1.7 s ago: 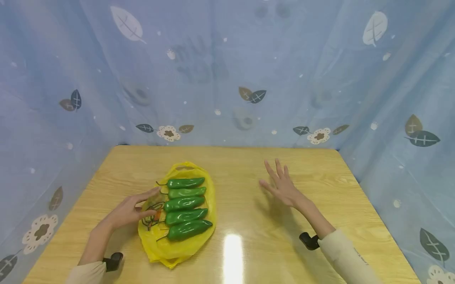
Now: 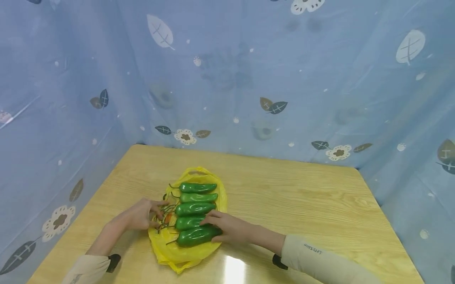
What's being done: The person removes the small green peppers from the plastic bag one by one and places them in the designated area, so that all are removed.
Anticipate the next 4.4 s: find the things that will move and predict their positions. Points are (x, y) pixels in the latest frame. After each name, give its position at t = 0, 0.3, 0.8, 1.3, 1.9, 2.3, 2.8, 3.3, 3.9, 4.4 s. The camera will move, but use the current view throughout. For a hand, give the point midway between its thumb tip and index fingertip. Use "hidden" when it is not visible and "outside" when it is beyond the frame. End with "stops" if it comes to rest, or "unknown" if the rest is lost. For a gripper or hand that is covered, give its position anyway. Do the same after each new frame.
green pepper: (197, 236) (197, 237) (196, 239) (196, 237) (219, 220) (232, 219) (246, 217) (258, 223) (263, 220) (265, 214)
right hand: (205, 234) (206, 237) (202, 239) (203, 236) (225, 220) (239, 220) (254, 218) (267, 223) (271, 220) (271, 215)

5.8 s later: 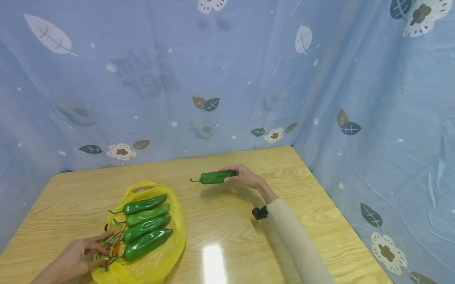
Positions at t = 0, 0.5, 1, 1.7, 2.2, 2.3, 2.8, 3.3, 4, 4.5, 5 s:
green pepper: (217, 177) (215, 165) (210, 168) (207, 174) (205, 174) stops
right hand: (222, 176) (222, 164) (216, 167) (213, 172) (211, 171) (211, 171) (216, 157) (223, 159) (217, 172) (207, 191) (203, 200)

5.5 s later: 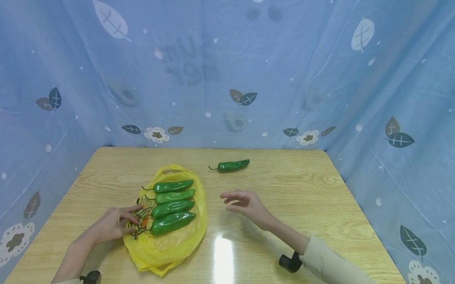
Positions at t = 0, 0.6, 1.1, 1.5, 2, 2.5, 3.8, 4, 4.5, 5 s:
green pepper: (172, 222) (172, 222) (172, 222) (172, 222) (166, 227) (166, 229) (199, 221) (206, 225) (223, 233) (234, 235)
right hand: (224, 204) (214, 217) (197, 217) (188, 221) (178, 223) (176, 227) (211, 220) (218, 224) (235, 233) (246, 234)

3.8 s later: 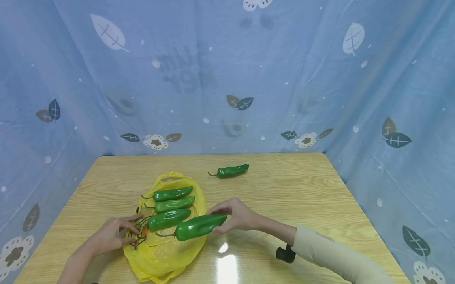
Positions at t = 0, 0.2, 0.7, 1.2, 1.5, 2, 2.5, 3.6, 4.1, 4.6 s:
green pepper: (199, 226) (206, 230) (223, 238) (235, 240) (235, 235) (236, 224) (235, 212) (238, 187) stops
right hand: (211, 225) (218, 229) (235, 237) (247, 238) (247, 234) (246, 223) (246, 212) (247, 187) (244, 180) (244, 182)

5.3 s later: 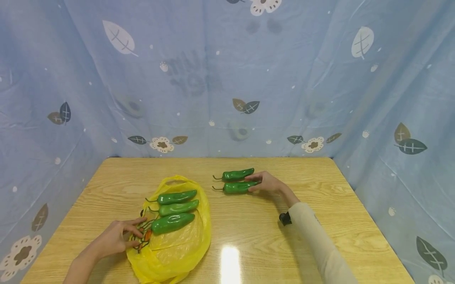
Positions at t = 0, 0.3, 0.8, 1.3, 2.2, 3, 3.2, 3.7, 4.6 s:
right hand: (248, 185) (252, 181) (250, 180) (237, 199) (229, 219) (226, 220) (217, 222) (199, 222) (186, 218)

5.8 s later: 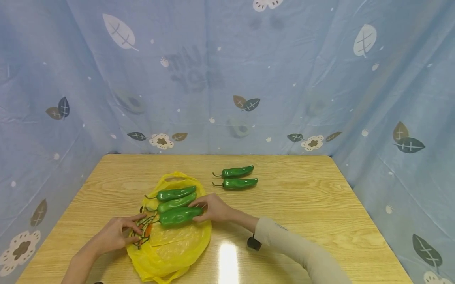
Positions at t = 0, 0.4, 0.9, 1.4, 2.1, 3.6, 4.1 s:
green pepper: (180, 216) (190, 212) (204, 229) (221, 240) (243, 241) (250, 229) (251, 213)
right hand: (191, 216) (203, 212) (219, 228) (237, 239) (262, 242) (267, 229) (266, 214)

